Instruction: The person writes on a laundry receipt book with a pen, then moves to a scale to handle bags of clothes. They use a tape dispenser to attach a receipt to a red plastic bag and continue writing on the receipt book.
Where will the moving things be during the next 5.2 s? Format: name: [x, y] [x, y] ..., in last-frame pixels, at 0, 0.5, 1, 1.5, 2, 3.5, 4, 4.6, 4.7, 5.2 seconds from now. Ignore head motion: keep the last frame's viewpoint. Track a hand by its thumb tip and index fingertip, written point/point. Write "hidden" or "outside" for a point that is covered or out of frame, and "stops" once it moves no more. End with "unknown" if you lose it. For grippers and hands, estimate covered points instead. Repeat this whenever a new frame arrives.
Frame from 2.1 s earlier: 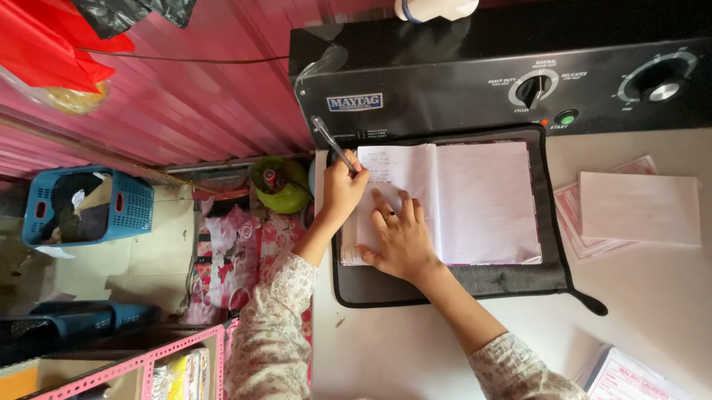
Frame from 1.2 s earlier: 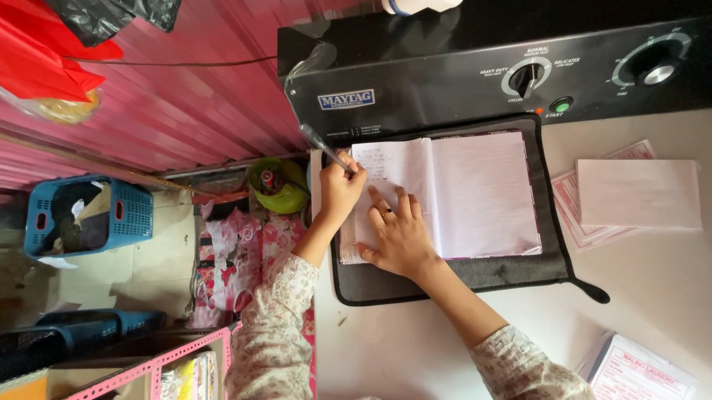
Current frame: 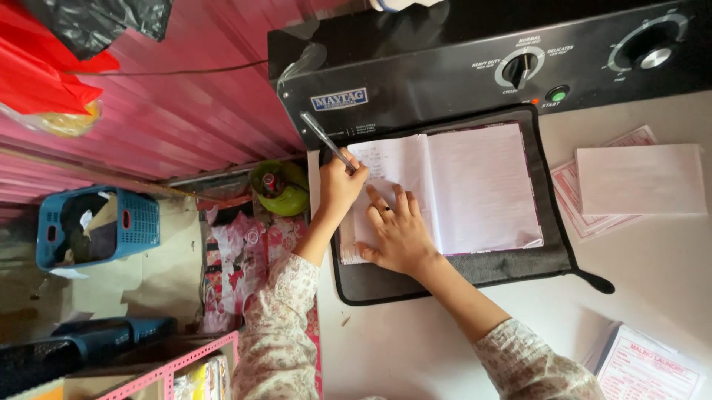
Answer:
clear gray ballpoint pen: [329, 143] [339, 136] [349, 137] [347, 140] [340, 139] [341, 138] [331, 210] [562, 346] [575, 331] [575, 307]
red-printed laundry receipt book: [652, 369] [652, 369] [652, 369] [652, 369] [652, 369] [652, 369] outside outside outside outside
left hand: [362, 166]/[356, 168] [370, 162]/[363, 162] [370, 168]/[365, 166] [370, 167]/[365, 166] [371, 163]/[366, 164] [377, 164]/[369, 166] [372, 206]/[359, 213] [601, 393]/[585, 386] [613, 377]/[593, 372] [579, 349]/[564, 350]
right hand: [360, 248]/[376, 213] [359, 248]/[373, 209] [357, 250]/[371, 209] [357, 251]/[371, 209] [358, 251]/[373, 212] [358, 251]/[372, 212] [652, 368]/[689, 342] [583, 364]/[598, 366] [583, 383]/[649, 379] outside

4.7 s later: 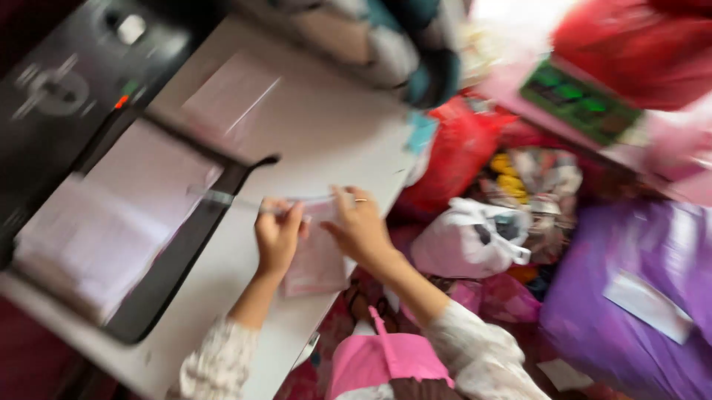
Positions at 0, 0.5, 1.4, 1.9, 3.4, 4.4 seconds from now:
clear gray ballpoint pen: [247, 204] [255, 191] [260, 209] [254, 209] [261, 201] [267, 205]
left hand: [300, 205]/[287, 214] [292, 210]/[281, 219] [285, 220]/[280, 227] [288, 220]/[281, 227] [295, 214]/[286, 222] [296, 218]/[291, 223]
right hand: [322, 224]/[334, 186] [337, 287]/[323, 251] [346, 276]/[325, 240] stops

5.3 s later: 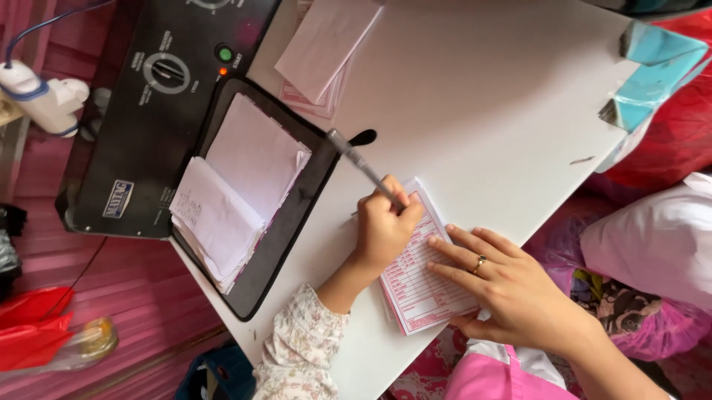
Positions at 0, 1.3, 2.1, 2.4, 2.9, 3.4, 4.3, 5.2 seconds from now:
clear gray ballpoint pen: [367, 171] [365, 178] [367, 174] [361, 184] [365, 169] [368, 174] [329, 211] [347, 191]
left hand: [414, 198]/[398, 208] [411, 199]/[399, 211] [419, 194]/[404, 209] [419, 194]/[404, 208] [423, 192]/[407, 203] [420, 197]/[407, 209] [376, 225]/[365, 237] [399, 201]/[389, 213]
right hand: [451, 321]/[428, 266] [457, 323]/[432, 267] [456, 321]/[434, 267] [456, 323]/[433, 267] [455, 326]/[433, 268] [457, 322]/[434, 266] [450, 316]/[426, 265] [450, 308]/[440, 257]

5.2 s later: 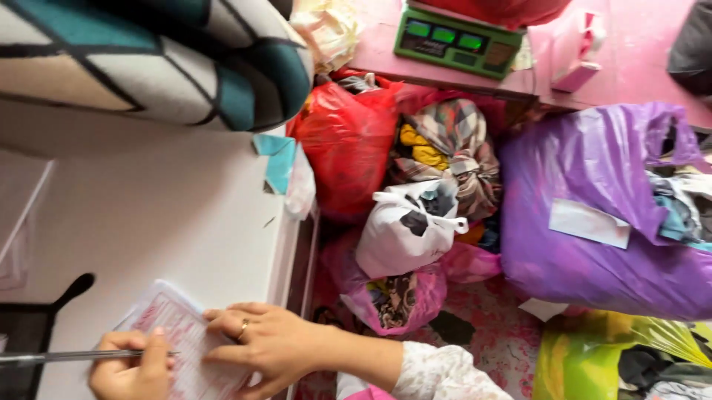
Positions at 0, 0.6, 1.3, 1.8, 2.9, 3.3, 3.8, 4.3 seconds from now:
clear gray ballpoint pen: [78, 356] [84, 335] [90, 346] [94, 332] [75, 355] [102, 321] [95, 325] [107, 314]
left hand: [156, 329]/[148, 347] [176, 322]/[156, 336] [166, 318]/[153, 343] [168, 316]/[155, 338] [173, 318]/[165, 338] [167, 310]/[156, 333] [169, 311]/[156, 332] [175, 306]/[161, 327]
right hand: [236, 398]/[206, 358] [244, 377]/[227, 361] stops

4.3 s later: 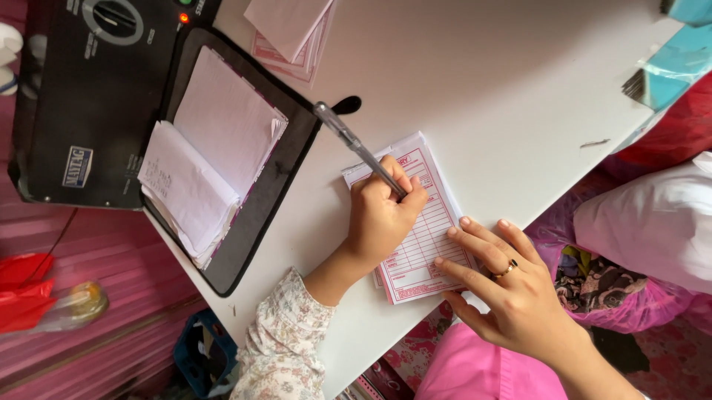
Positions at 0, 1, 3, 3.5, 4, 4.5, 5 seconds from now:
clear gray ballpoint pen: [363, 153] [372, 182] hidden hidden [336, 197] [335, 198] [345, 226]
left hand: [417, 179]/[399, 195] [439, 216]/[422, 229] unknown
right hand: [446, 290]/[438, 263] [447, 285]/[454, 269] unknown

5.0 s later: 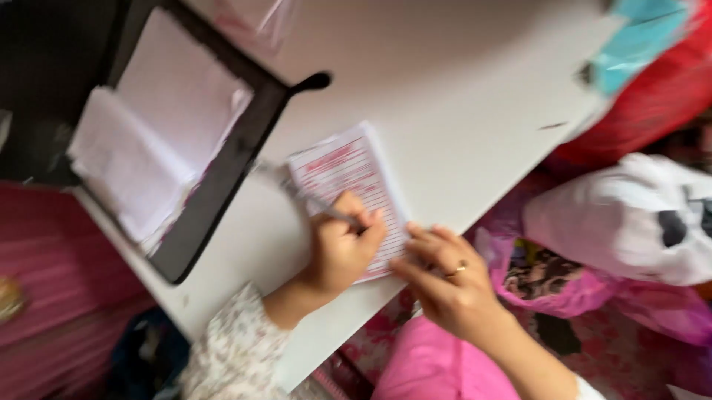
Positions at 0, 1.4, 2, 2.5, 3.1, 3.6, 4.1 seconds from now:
clear gray ballpoint pen: [317, 202] [321, 206] [334, 193] [351, 196] [346, 192] [342, 187] [147, 199]
left hand: [380, 212]/[362, 228] [389, 219]/[372, 233] [397, 216]/[376, 232] [402, 216]/[383, 232] [405, 217]/[386, 230] [409, 214]/[386, 228] [261, 171]/[242, 178]
right hand: [412, 272]/[392, 262] [414, 266]/[394, 259] [405, 267]/[395, 260] [408, 267]/[394, 260] [407, 269]/[396, 262] [407, 268]/[394, 262] [426, 310]/[420, 259]

